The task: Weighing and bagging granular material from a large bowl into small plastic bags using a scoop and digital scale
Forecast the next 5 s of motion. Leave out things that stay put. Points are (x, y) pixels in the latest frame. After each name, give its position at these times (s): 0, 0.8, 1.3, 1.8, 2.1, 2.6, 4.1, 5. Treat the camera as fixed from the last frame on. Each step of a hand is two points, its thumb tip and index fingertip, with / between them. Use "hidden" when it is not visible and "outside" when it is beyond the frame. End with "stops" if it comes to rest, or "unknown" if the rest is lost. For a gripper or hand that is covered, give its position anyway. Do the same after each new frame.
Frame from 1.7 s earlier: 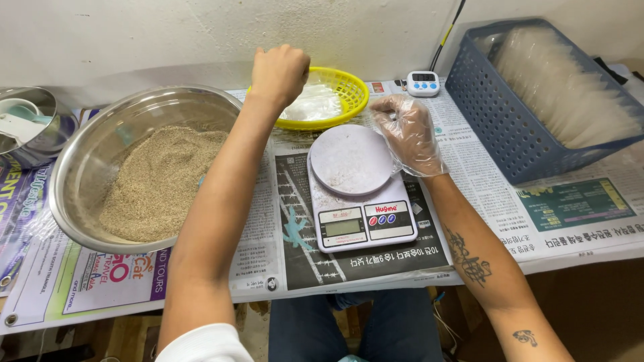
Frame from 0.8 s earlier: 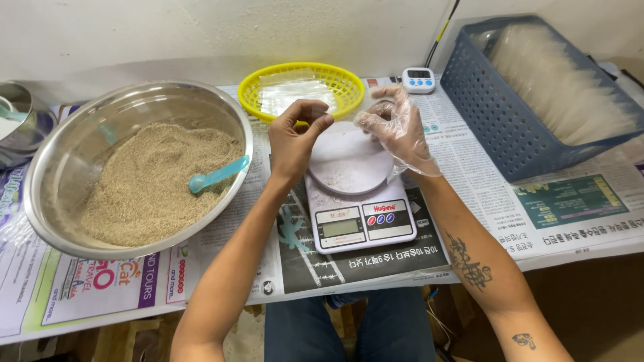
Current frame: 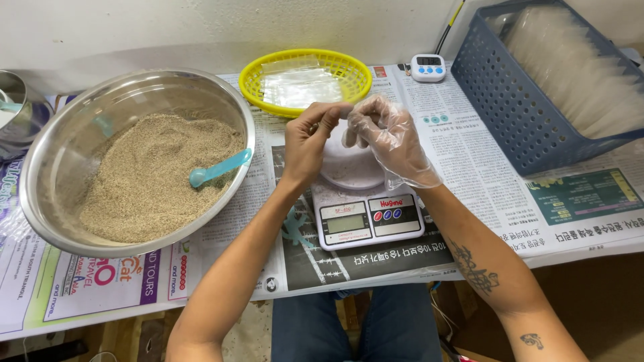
small clear plastic bag: (342, 123) (348, 112) (341, 125) (340, 123) (337, 131) (343, 131) (142, 88) (80, 118)
light blue measuring scoop: (219, 169) (219, 169) (219, 169) (219, 169) (219, 169) (219, 169) (219, 169) (159, 118)
left hand: (344, 104)/(350, 102) (347, 117)/(330, 124) (342, 118)/(330, 123) (334, 125)/(340, 113) (327, 130)/(336, 121) (343, 120)/(341, 128) (162, 94)/(149, 94) (75, 108)/(67, 113)
right hand: (344, 119)/(343, 124) (355, 107)/(356, 101) (342, 120)/(342, 117) (348, 128)/(340, 125) (334, 145)/(325, 133) (329, 166)/(336, 152) (228, 156)/(216, 141) (150, 86)/(158, 97)

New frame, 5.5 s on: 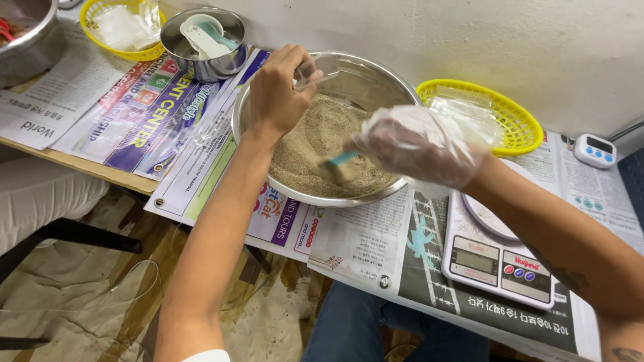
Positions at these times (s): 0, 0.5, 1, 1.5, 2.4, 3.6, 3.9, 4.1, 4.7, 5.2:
small clear plastic bag: (312, 77) (321, 77) (327, 76) (323, 79) (330, 90) (338, 84) (339, 85) (340, 86) (342, 87) (345, 83)
light blue measuring scoop: (342, 159) (335, 104) (353, 114) (376, 99) (395, 93) (366, 54) (362, 51) (364, 52) (373, 47) (377, 137)
left hand: (314, 73)/(310, 77) (323, 78)/(317, 78) (326, 83)/(321, 84) (326, 87)/(322, 88) (316, 100)/(319, 96) (354, 74)/(357, 89) (332, 63)/(356, 93) (333, 62)/(357, 95) (341, 67)/(356, 95) (358, 88)/(360, 100)
right hand: (373, 136)/(360, 127) (349, 92)/(351, 109) (367, 100)/(367, 114) (393, 85)/(385, 93) (424, 83)/(411, 89) (398, 42)/(388, 39) (400, 40)/(384, 38) (399, 39)/(383, 40) (410, 33)/(399, 37) (393, 131)/(397, 139)

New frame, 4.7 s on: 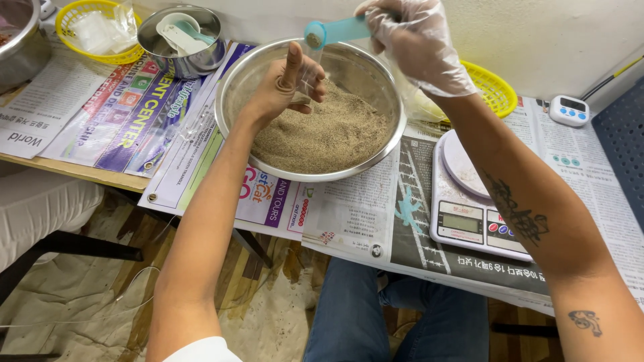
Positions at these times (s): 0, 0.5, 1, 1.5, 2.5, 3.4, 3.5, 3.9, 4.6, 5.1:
small clear plastic bag: (307, 72) (314, 70) (489, 91) (564, 136) (540, 140) (548, 131) (554, 130) (548, 133) (541, 135) (533, 136)
light blue measuring scoop: (335, 31) (350, 120) (351, 137) stops
left hand: (302, 52)/(323, 80) (322, 72)/(328, 84) (430, 62)/(457, 76) (505, 115)/(500, 115) (492, 119)/(472, 132) (485, 109)/(476, 135) (486, 109)/(476, 135) (488, 110)/(477, 135) (485, 127)/(472, 106) (481, 123)/(468, 104)
right hand: (366, 13)/(357, 18) (362, 112)/(367, 120) (451, 123)/(438, 105) (541, 126)/(540, 120) (521, 138)/(507, 121) (534, 135)/(520, 127) (539, 128)/(518, 126) (531, 137)/(515, 142) (524, 137)/(527, 124) (512, 143)/(519, 127)

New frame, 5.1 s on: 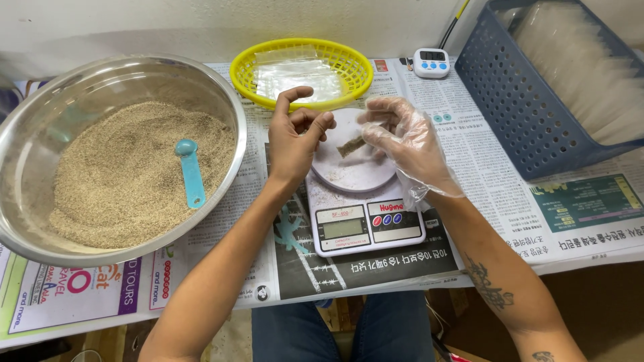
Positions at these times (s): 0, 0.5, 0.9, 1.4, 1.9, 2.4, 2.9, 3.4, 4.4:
small clear plastic bag: (348, 136) (342, 149) (352, 152) (339, 150) (334, 154) (339, 157) stops
left hand: (330, 112)/(311, 93) (344, 127)/(325, 94) (344, 140)/(335, 103) (342, 141)/(334, 104) (338, 135)/(331, 104) (349, 144)/(337, 105) (346, 143)/(337, 106) (332, 119)/(330, 119) (309, 105)/(305, 123)
right hand: (359, 129)/(367, 107) (352, 151)/(367, 119) (367, 212)/(351, 119) (365, 225)/(349, 132) (368, 224)/(345, 132) (334, 189)/(346, 100) (344, 170)/(340, 114) (381, 115)/(380, 129) (376, 119)/(386, 147)

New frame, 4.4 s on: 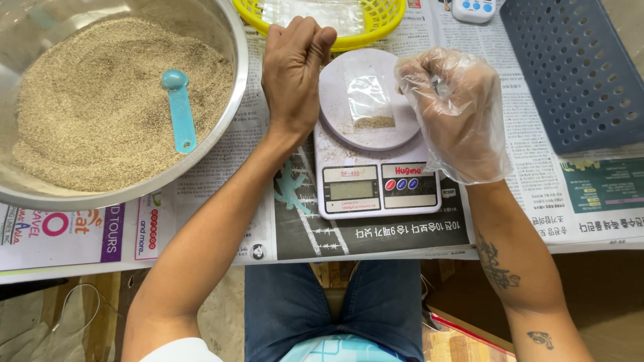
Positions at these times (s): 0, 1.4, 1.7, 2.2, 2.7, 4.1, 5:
small clear plastic bag: (369, 100) (369, 100) (369, 100) (376, 106) (378, 107) (360, 94) (394, 65)
left hand: (332, 33)/(322, 60) (300, 25)/(327, 19) (364, 61)/(357, 48) (368, 89)/(364, 73) (373, 89)/(365, 71) (339, 54)/(336, 53) (380, 67)/(374, 62)
right hand: (413, 61)/(419, 98) (408, 62)/(404, 77) (402, 67)/(401, 71) (367, 141)/(380, 116) (381, 184)/(353, 98) (410, 61)/(405, 52) (384, 84)/(394, 57)

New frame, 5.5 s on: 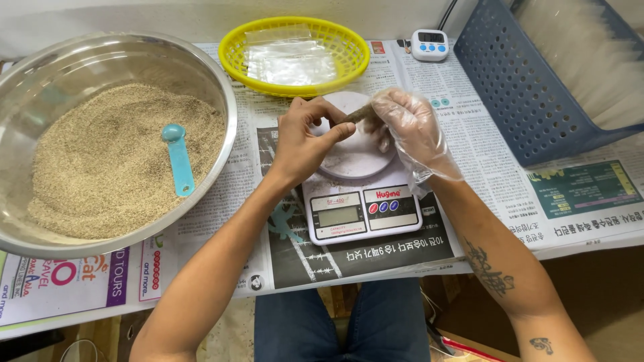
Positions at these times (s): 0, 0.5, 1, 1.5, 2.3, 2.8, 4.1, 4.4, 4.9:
small clear plastic bag: (354, 117) (344, 121) (340, 122) (340, 121) (436, 116) outside hidden hidden hidden
left hand: (356, 125)/(347, 125) (341, 101)/(337, 114) (340, 106)/(335, 127) (341, 107)/(335, 133) (432, 85)/(428, 75) outside outside outside outside
right hand: (370, 102)/(366, 110) (370, 113)/(370, 100) (359, 124)/(359, 107) (360, 128)/(364, 103) (439, 121)/(443, 88) outside (505, 38)/(506, 40) (503, 45)/(497, 46) (505, 52)/(508, 62)

